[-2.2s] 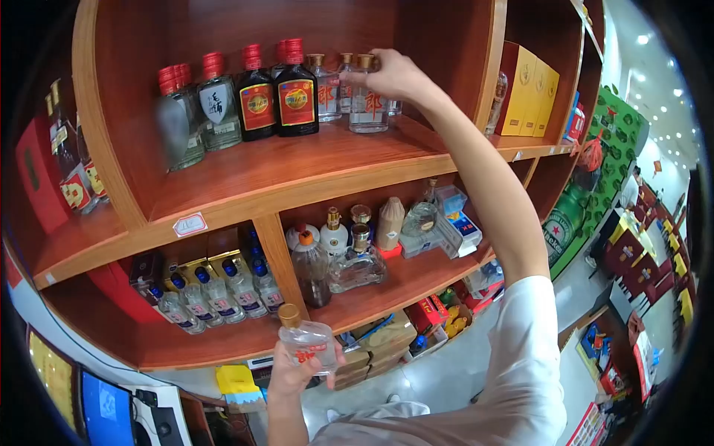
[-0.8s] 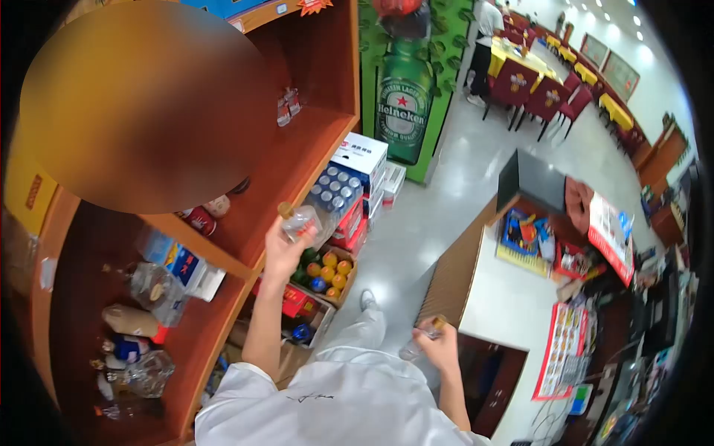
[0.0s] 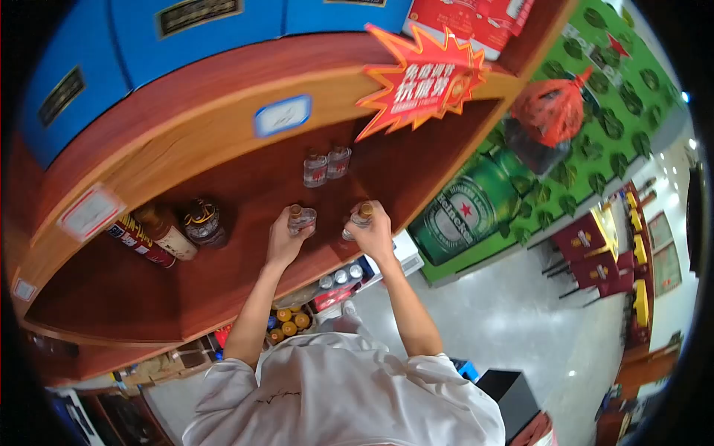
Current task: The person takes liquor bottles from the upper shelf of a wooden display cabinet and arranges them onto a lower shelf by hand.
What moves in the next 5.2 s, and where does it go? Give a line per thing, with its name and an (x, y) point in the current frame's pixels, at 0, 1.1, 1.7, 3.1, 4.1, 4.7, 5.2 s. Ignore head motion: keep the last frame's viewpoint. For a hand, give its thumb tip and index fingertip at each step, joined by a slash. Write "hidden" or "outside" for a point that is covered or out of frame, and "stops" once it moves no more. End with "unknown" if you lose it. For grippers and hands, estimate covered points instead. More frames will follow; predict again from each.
small clear gold-capped liquor bottle: (300, 219) hidden hidden hidden (320, 194) stops
small clear gold-capped liquor bottle: (358, 221) hidden hidden hidden (318, 212) stops
left hand: (313, 231)/(303, 213) (321, 196)/(311, 186) (319, 199)/(304, 184) (311, 196)/(304, 188) outside outside (110, 437)/(107, 431)
right hand: (349, 222)/(357, 213) (353, 212)/(360, 192) (346, 187)/(353, 184) (346, 189)/(348, 190) (201, 360)/(202, 355) (114, 420)/(113, 416) unknown

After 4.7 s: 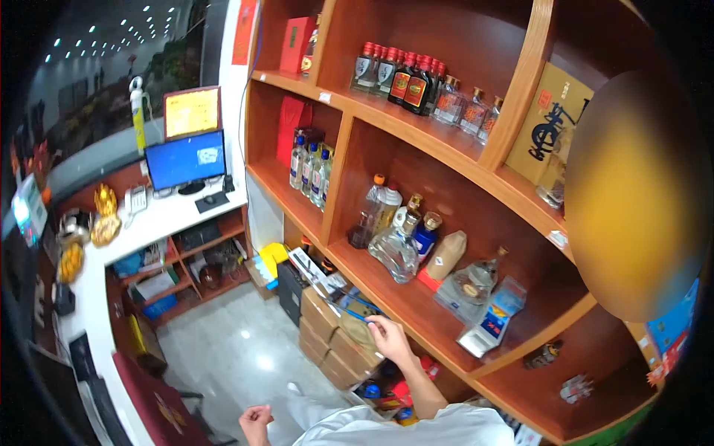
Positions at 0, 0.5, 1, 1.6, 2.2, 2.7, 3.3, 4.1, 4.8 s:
small clear gold-capped liquor bottle: (490, 123) (490, 123) (484, 119) (455, 88) (303, 183) (272, 184) (287, 215) (374, 419) (519, 415)
small clear gold-capped liquor bottle: (448, 104) (448, 104) (448, 104) (448, 104) (448, 104) (452, 106) (443, 98) outside outside
left hand: (266, 410)/(265, 409) (275, 282)/(280, 278) (280, 251)/(286, 253) (296, 230)/(309, 232) (296, 172)/(317, 161) (268, 172)/(286, 166) (279, 206)/(302, 200) (372, 435)/(393, 445) (537, 420)/(536, 419)
right hand: (369, 325)/(369, 322) (399, 165)/(400, 158) (485, 96)/(504, 97) (453, 63)/(478, 70) (362, 70)/(385, 85) (446, 89)/(467, 95) (435, 84)/(456, 89) outside outside

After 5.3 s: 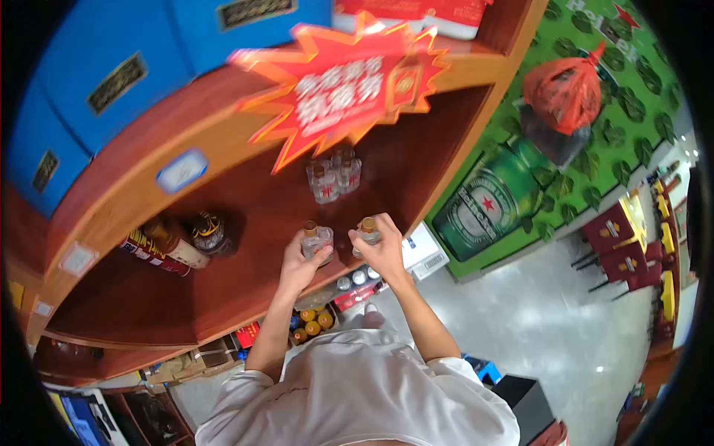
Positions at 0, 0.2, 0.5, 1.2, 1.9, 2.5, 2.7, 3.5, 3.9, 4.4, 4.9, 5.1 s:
small clear gold-capped liquor bottle: (316, 243) (329, 218) (334, 208) (335, 207) (334, 195) (335, 192) (335, 194) (331, 199) hidden hidden hidden hidden
small clear gold-capped liquor bottle: (366, 237) (366, 199) (365, 192) (372, 194) (358, 185) (361, 180) (360, 181) (356, 187) hidden hidden hidden hidden
left hand: (328, 248)/(319, 233) (343, 222)/(330, 209) (350, 214)/(336, 198) (334, 220)/(324, 211) (335, 209)/(318, 190) (338, 203)/(323, 188) (339, 206)/(318, 191) (256, 344)/(258, 340) outside outside (152, 439)/(155, 440) (138, 424)/(139, 424)
right hand: (353, 232)/(363, 228) (354, 202)/(360, 193) (353, 195)/(360, 187) (369, 218)/(371, 211) (356, 202)/(362, 203) (357, 203)/(358, 203) (356, 204)/(357, 202) (359, 212)/(358, 208) (282, 314)/(284, 310) (190, 355)/(189, 350) (188, 348)/(195, 348) (187, 346)/(192, 347)

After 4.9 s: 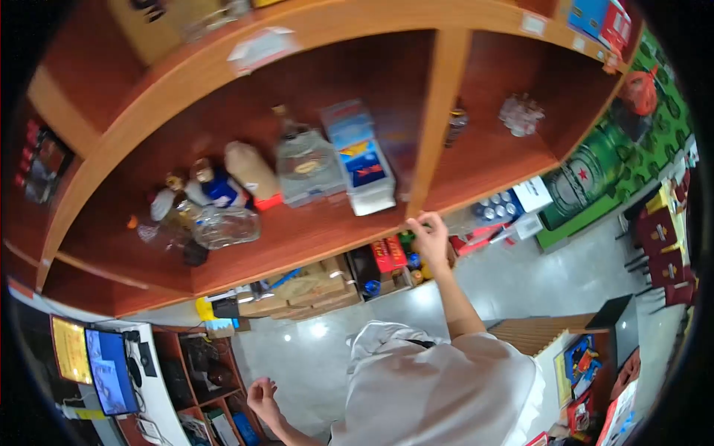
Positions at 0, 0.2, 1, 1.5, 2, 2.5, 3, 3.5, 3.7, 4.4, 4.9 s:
small clear gold-capped liquor bottle: hidden hidden (57, 123) (99, 79) (76, 107) (57, 137) (49, 151) (50, 153) (50, 156) (52, 143) outside
small clear gold-capped liquor bottle: hidden hidden (128, 53) (128, 53) (128, 53) (127, 55) (126, 58) (106, 91) (87, 107) hidden outside
left hand: (264, 379)/(266, 380) (246, 357)/(246, 356) (169, 376)/(171, 374) (142, 373)/(141, 364) (38, 169)/(35, 152) (54, 148)/(59, 150) (45, 160)/(46, 146) (48, 152)/(49, 136) (47, 147)/(52, 135) (49, 139)/(49, 122) outside
right hand: (411, 221)/(417, 222) (409, 219)/(416, 220) (44, 113)/(46, 95) (79, 71)/(93, 44) (55, 94)/(65, 76) unknown

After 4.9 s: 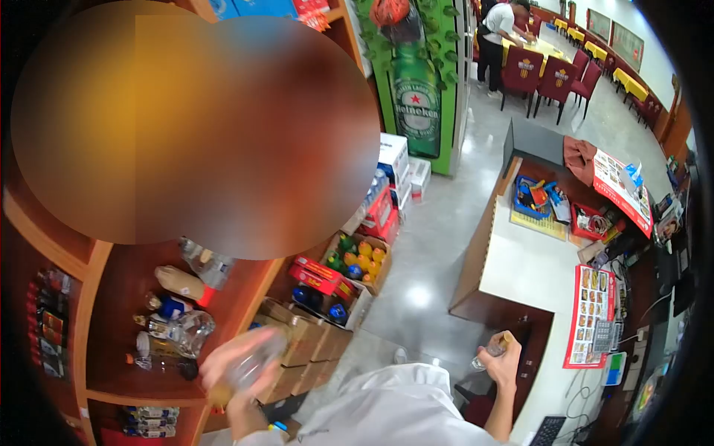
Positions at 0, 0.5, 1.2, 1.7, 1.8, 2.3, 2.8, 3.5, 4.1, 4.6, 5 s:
small clear gold-capped liquor bottle: (248, 363) (408, 225) (343, 154) (330, 112) (328, 112) (327, 113) (328, 119) (326, 113) hidden hidden hidden
small clear gold-capped liquor bottle: (490, 352) (469, 269) (414, 151) (351, 106) (345, 107) (335, 108) (339, 99) (335, 102) hidden hidden hidden
left hand: (276, 358)/(248, 335) (422, 226)/(414, 220) (356, 151)/(346, 150) (340, 109)/(331, 107) (338, 109)/(329, 108) (336, 110)/(322, 111) (334, 122)/(321, 124) (332, 118)/(315, 119) (331, 121)/(317, 120) (335, 175)/(335, 177) (437, 322)/(438, 318)
right hand: (482, 350)/(494, 347) (458, 265)/(467, 260) (406, 153)/(409, 148) (348, 106)/(346, 101) (343, 108)/(339, 102) (333, 112)/(330, 101) (350, 105)/(348, 101) (341, 112)/(345, 109) (342, 112)/(345, 111) (343, 114)/(342, 113) (368, 143)/(373, 149)

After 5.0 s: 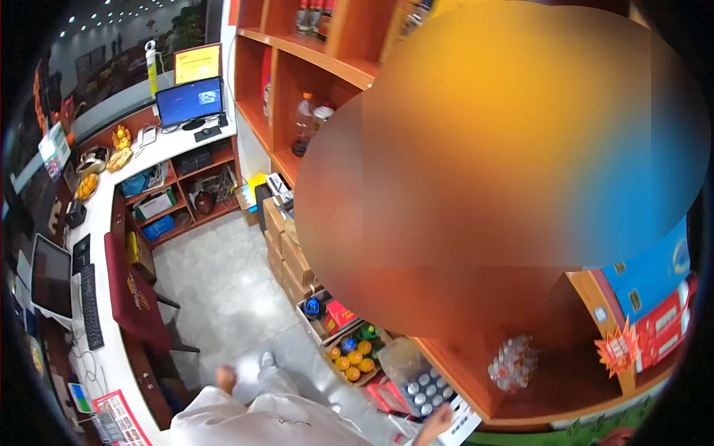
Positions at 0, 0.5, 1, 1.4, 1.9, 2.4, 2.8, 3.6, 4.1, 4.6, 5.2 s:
small clear gold-capped liquor bottle: hidden (361, 33) (361, 33) (361, 33) (361, 33) (364, 30) (209, 118) (298, 361) (451, 388) (504, 389) (510, 389)
left hand: (234, 366)/(237, 369) (197, 335)/(198, 335) (191, 307)/(194, 311) (194, 216)/(193, 219) (238, 199)/(239, 202) (233, 195)/(232, 198) (236, 213)/(236, 215) (291, 350)/(308, 361) (447, 384)/(458, 379) (495, 389)/(500, 383) (500, 391)/(504, 382)
right hand: (447, 406)/(438, 410) (256, 253)/(260, 254) (265, 183)/(268, 190) (250, 94)/(254, 99) (361, 20)/(382, 14) (355, 30)/(370, 24) (203, 118)/(211, 102) (291, 349)/(308, 363) (454, 376)/(467, 394) (504, 387)/(522, 391) (490, 403)/(507, 396)

